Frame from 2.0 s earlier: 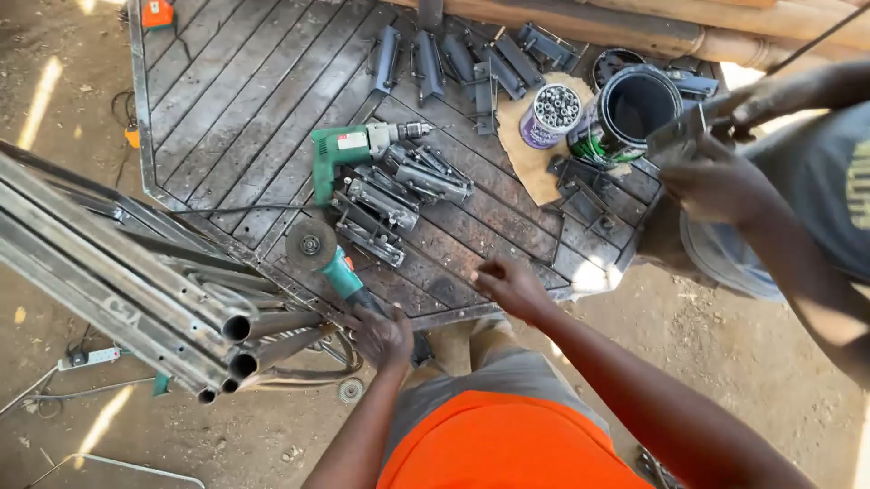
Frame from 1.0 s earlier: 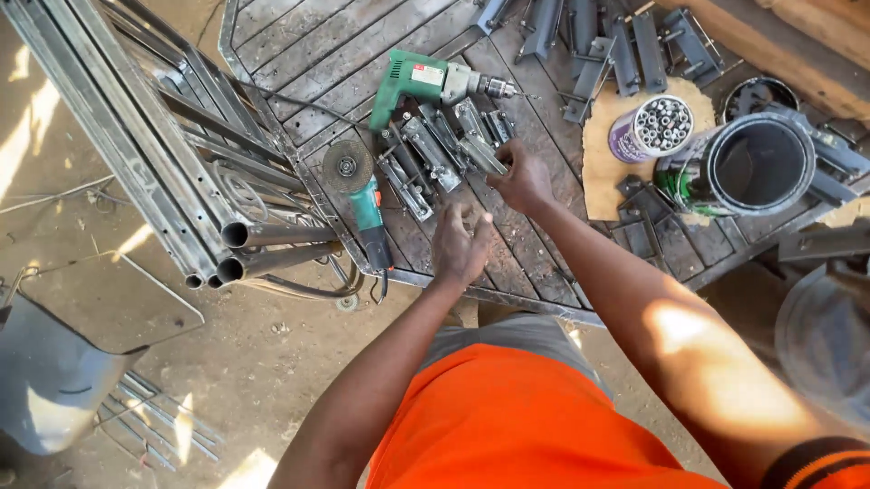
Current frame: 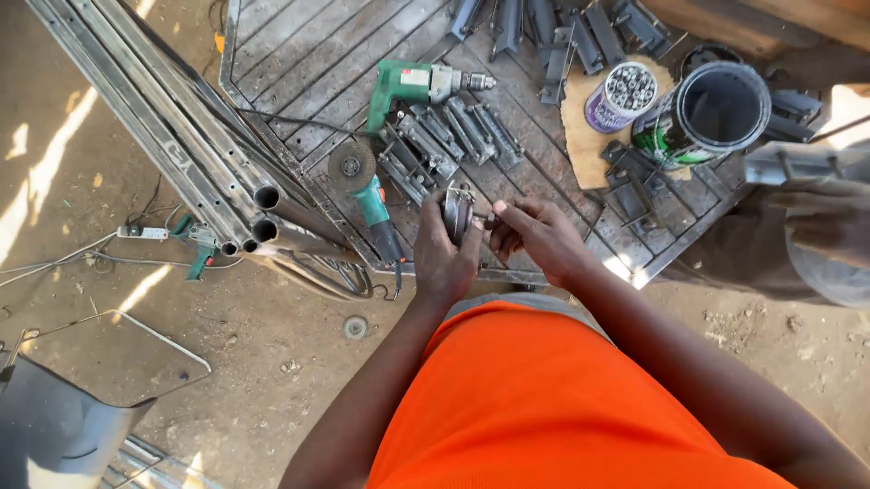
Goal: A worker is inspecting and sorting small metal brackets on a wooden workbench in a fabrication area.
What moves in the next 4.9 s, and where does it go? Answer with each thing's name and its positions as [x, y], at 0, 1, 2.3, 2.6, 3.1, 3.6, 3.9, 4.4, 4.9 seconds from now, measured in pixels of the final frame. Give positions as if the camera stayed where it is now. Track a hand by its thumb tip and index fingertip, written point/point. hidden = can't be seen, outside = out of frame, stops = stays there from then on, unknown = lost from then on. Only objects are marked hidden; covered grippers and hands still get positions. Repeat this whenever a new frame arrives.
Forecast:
steel angle bracket with bolts: [458, 217] [515, 237] [496, 239] [495, 246] [490, 252] [470, 248] [466, 249] [453, 254] [450, 251]
left hand: [480, 221]/[449, 195] [546, 204]/[514, 217] [509, 195]/[481, 216] [493, 202]/[477, 216] [481, 202]/[468, 210] [435, 199]/[423, 203] [434, 200]/[416, 205] [426, 185]/[385, 207] [426, 196]/[388, 214]
right hand: [496, 204]/[486, 223] [547, 190]/[525, 203] [533, 202]/[510, 193] [523, 207]/[502, 185] [533, 189]/[506, 191] [518, 238]/[509, 236] [517, 248]/[497, 234] [486, 235]/[467, 231] [501, 223]/[471, 224]

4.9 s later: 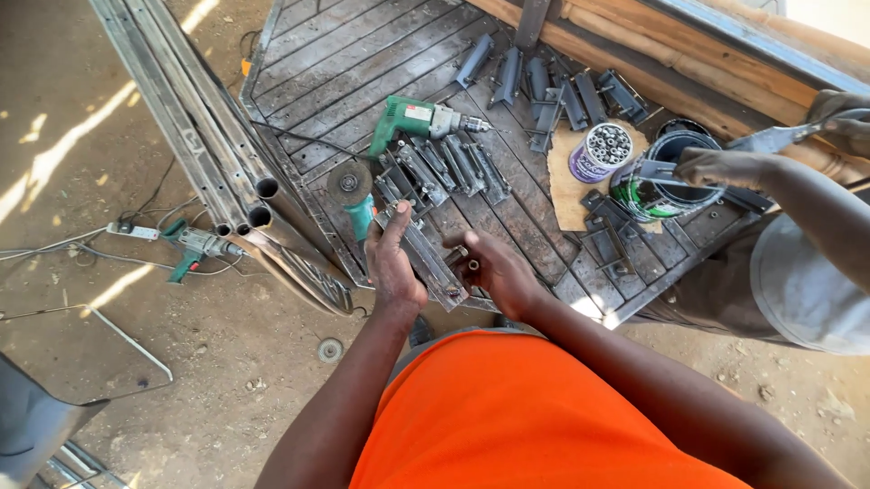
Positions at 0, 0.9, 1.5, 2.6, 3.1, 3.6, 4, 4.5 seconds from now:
steel angle bracket with bolts: [426, 259] [446, 256] [452, 254] [432, 242] [431, 239] [437, 236] [436, 242] [442, 245]
left hand: [407, 200]/[373, 220] [423, 211]/[412, 213] [433, 194]/[420, 196] [423, 207]/[413, 204] [420, 203]/[411, 194] [429, 202]/[419, 193] [429, 202]/[420, 190] [447, 220]/[437, 209]
right hand: [475, 239]/[448, 239] [487, 235]/[461, 236] [505, 254]/[482, 239] [480, 258]/[469, 261] [471, 261]/[456, 259] [469, 244]/[449, 254] [471, 250]/[453, 263] [482, 214]/[467, 240]

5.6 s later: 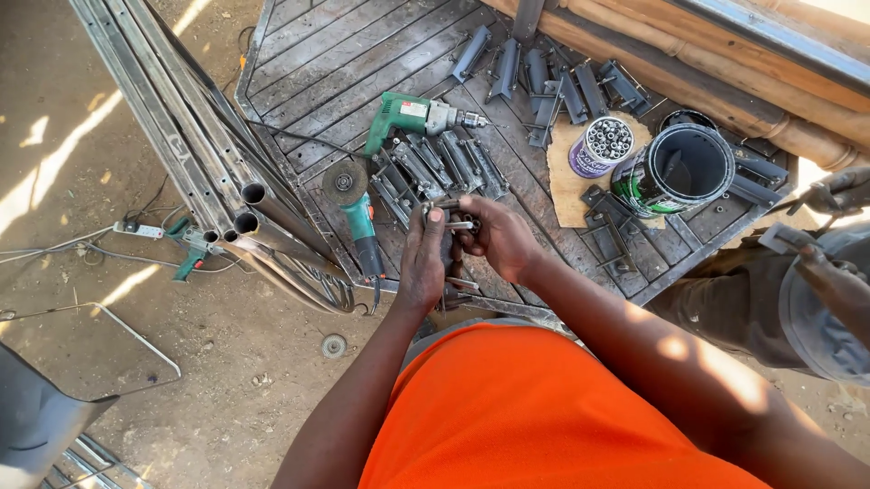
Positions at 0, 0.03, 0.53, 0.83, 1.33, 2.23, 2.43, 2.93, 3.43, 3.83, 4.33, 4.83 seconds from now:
steel angle bracket with bolts: [443, 253] [443, 253] [450, 250] [461, 245] [495, 247] [465, 288] [486, 256] [580, 240] [586, 216] [586, 216] [586, 216] hidden
steel angle bracket with bolts: [488, 168] [488, 168] [488, 168] [488, 168] [488, 168] [488, 168] [488, 168] [488, 168] [488, 168] [482, 164] [474, 182] [481, 199]
left hand: [431, 207]/[450, 206] [432, 207]/[450, 205] [446, 201]/[465, 209] [457, 199]/[475, 203] [508, 194]/[520, 202] [461, 227]/[473, 237] [499, 203]/[492, 213] [602, 213]/[564, 212] [555, 213]/[548, 215] [451, 199]/[454, 203] [476, 172]/[466, 191] [500, 181]/[466, 181]
right hand: [464, 204]/[449, 209] [466, 199]/[450, 208] [475, 202]/[460, 203] [487, 196]/[472, 198] [529, 177]/[506, 195] [593, 120]/[606, 97] [558, 176]/[552, 169] [599, 237]/[605, 213] [553, 230]/[556, 215] [486, 175]/[492, 165] [482, 205]/[492, 196] [476, 234]/[499, 228]

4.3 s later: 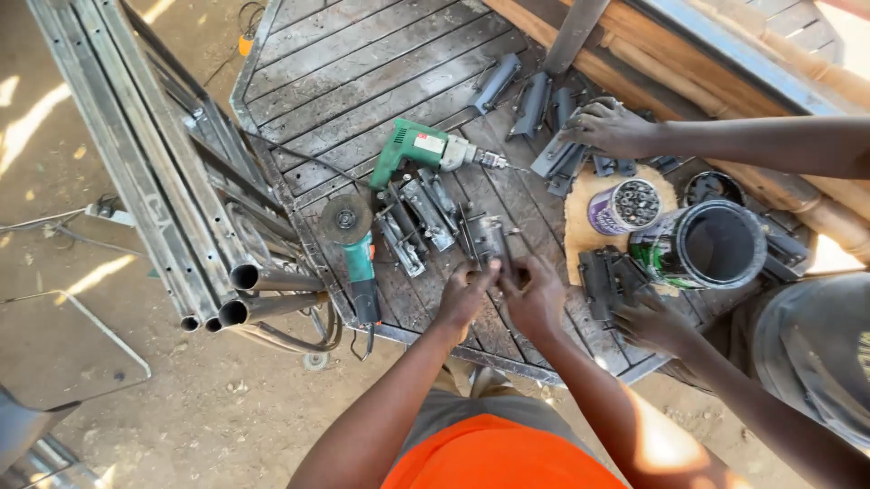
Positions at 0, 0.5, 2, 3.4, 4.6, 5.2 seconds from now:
steel angle bracket with bolts: [491, 251] [503, 291] [518, 382] [496, 357] [504, 346] [489, 360]
left hand: [500, 258]/[482, 262] [529, 283]/[486, 262] [524, 344]/[512, 349] [517, 334]/[474, 318] [528, 314]/[487, 306] [526, 328]/[453, 325]
right hand: [497, 280]/[510, 272] [492, 327]/[519, 324] [537, 330]/[517, 326] [526, 343]/[502, 305] [540, 332]/[521, 302] [533, 369]/[514, 351]

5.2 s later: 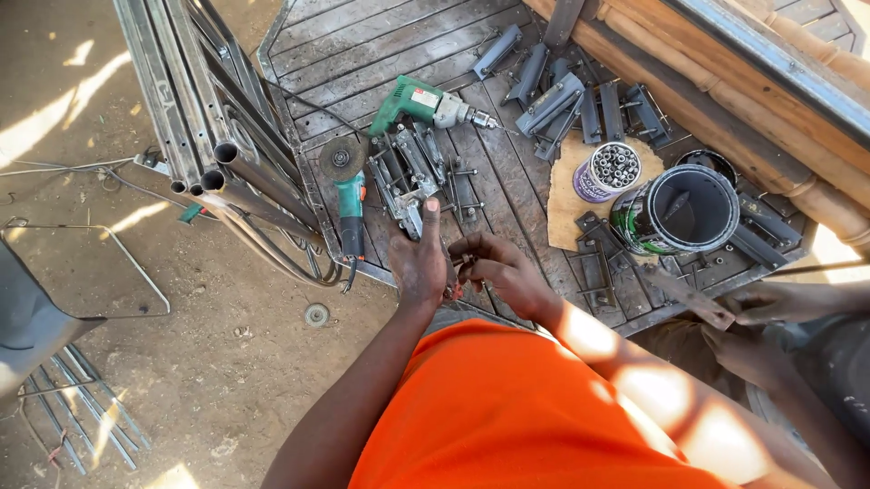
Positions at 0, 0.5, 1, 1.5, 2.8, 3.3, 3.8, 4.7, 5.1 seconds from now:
steel angle bracket with bolts: [423, 244] [425, 240] [418, 236] [421, 236] [415, 241] [418, 260] [411, 257] [371, 251] [386, 255]
left hand: [443, 197]/[399, 216] [435, 193]/[388, 216] [419, 195]/[382, 221] [422, 195]/[375, 217] [412, 197]/[390, 229] [399, 216]/[390, 241] [397, 217]/[389, 231] [351, 204]/[374, 223] [372, 201]/[379, 206]
right hand: [467, 266]/[454, 251] [470, 253]/[454, 257] [470, 234]/[447, 249] [475, 261]/[451, 244] [457, 257]/[458, 252] [465, 269]/[458, 256] [450, 273]/[451, 263] [408, 260]/[411, 261] [416, 199]/[412, 225]

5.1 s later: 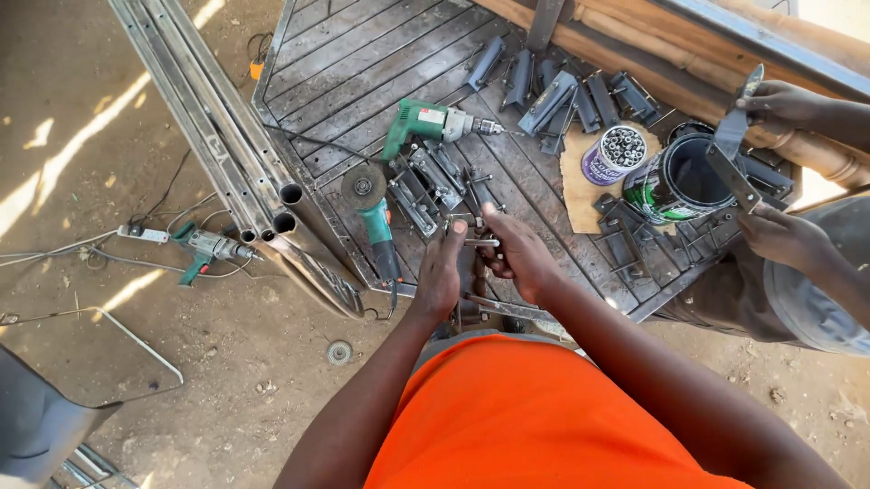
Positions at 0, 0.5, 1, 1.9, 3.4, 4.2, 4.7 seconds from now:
steel angle bracket with bolts: [465, 265] [481, 268] [492, 261] [478, 252] [446, 226] stops
left hand: [449, 215]/[439, 221] [472, 226]/[473, 208] [494, 218]/[490, 195] [477, 212]/[482, 196] [414, 184]/[437, 184] [410, 182]/[432, 190] [414, 183]/[441, 192]
right hand: [488, 205]/[484, 232] [499, 224]/[488, 225] [513, 206]/[497, 215] [499, 203]/[483, 204] [497, 259]/[494, 260] [487, 231]/[474, 256] [495, 254]/[484, 255]

